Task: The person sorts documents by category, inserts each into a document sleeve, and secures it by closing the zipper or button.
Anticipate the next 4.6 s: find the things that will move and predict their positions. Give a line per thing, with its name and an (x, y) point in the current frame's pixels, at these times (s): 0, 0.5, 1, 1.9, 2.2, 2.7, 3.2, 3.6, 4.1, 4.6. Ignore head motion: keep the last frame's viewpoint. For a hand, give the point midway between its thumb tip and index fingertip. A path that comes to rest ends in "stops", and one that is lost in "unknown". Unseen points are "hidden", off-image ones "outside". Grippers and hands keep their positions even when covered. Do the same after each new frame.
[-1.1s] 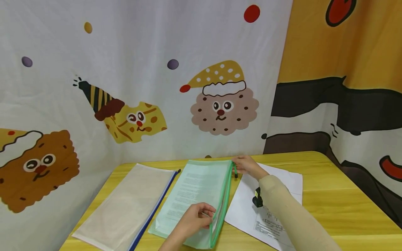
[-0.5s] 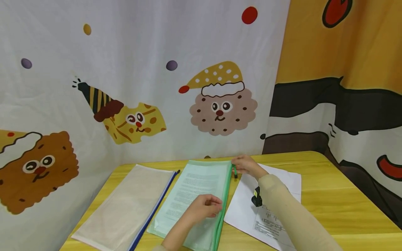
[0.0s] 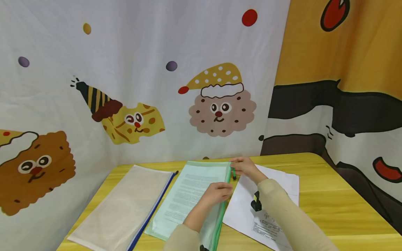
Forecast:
left hand: (233, 190) (239, 183) (236, 181) (241, 177) (243, 181) (237, 188) (233, 194) (232, 194) (227, 191) (227, 194)

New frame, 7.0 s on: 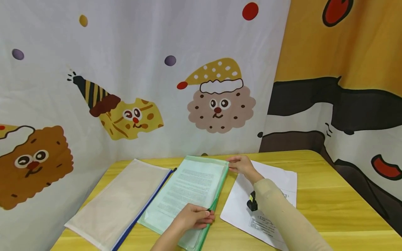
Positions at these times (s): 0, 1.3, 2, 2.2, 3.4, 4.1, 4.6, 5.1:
left hand: (213, 215) (206, 230) (200, 240) (197, 246) unknown
right hand: (229, 163) (230, 164) (231, 164) (231, 165) (232, 164) (233, 165) (234, 166) (238, 167)

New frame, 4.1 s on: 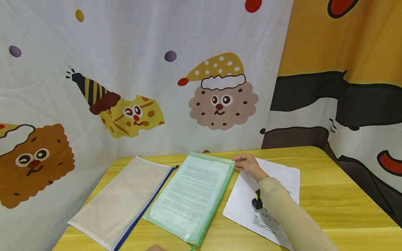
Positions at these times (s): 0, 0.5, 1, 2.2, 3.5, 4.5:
right hand: (235, 162) (236, 164) (241, 165) (248, 172) (266, 183) (284, 189)

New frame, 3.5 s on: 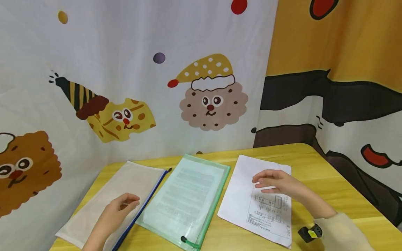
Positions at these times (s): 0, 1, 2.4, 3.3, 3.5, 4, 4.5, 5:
left hand: (141, 202) (126, 212) (124, 225) (120, 222) (119, 222) (121, 221) stops
right hand: (259, 182) (276, 186) (285, 187) (294, 189) (295, 189) (297, 191) stops

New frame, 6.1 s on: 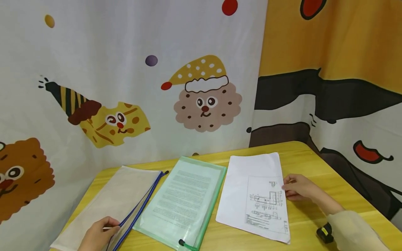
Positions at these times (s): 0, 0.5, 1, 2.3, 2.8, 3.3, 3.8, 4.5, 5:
white paper with technical drawing: (254, 195) (254, 192) (258, 187) (261, 176) (256, 178) (248, 179) (241, 182) (229, 185) (221, 188)
left hand: (118, 231) (118, 230) (118, 230) (121, 228) stops
right hand: (285, 188) (284, 183) (288, 179) (292, 166) (286, 167) (278, 169) (271, 170) (257, 172) (249, 173)

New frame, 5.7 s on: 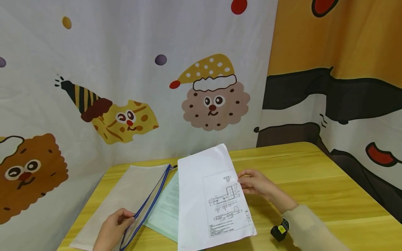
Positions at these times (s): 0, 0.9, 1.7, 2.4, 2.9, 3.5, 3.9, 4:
white paper with technical drawing: (211, 198) (195, 201) (181, 200) (175, 202) (171, 204) (168, 207) stops
left hand: (135, 219) (138, 219) (140, 220) (145, 222) stops
right hand: (239, 180) (223, 185) (211, 185) (206, 186) (199, 188) (194, 194) (189, 206) (188, 207)

